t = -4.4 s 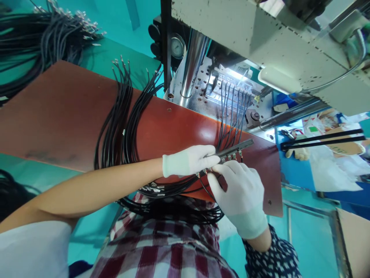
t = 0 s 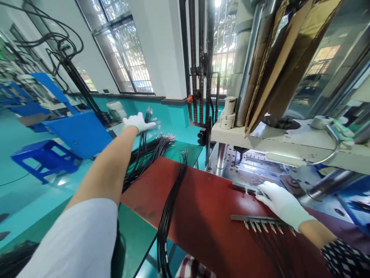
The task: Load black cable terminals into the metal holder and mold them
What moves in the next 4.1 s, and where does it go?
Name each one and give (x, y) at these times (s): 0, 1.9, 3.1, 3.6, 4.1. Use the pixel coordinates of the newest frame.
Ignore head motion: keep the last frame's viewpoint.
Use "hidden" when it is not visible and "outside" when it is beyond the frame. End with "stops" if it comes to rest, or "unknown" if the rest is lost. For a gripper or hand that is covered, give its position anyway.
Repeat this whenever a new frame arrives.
slotted metal holder bar: (258, 219) (258, 219) (272, 208) stops
slotted metal holder bar: (250, 189) (236, 188) (251, 192) stops
bunch of black cables with terminals: (276, 255) (276, 255) outside outside outside

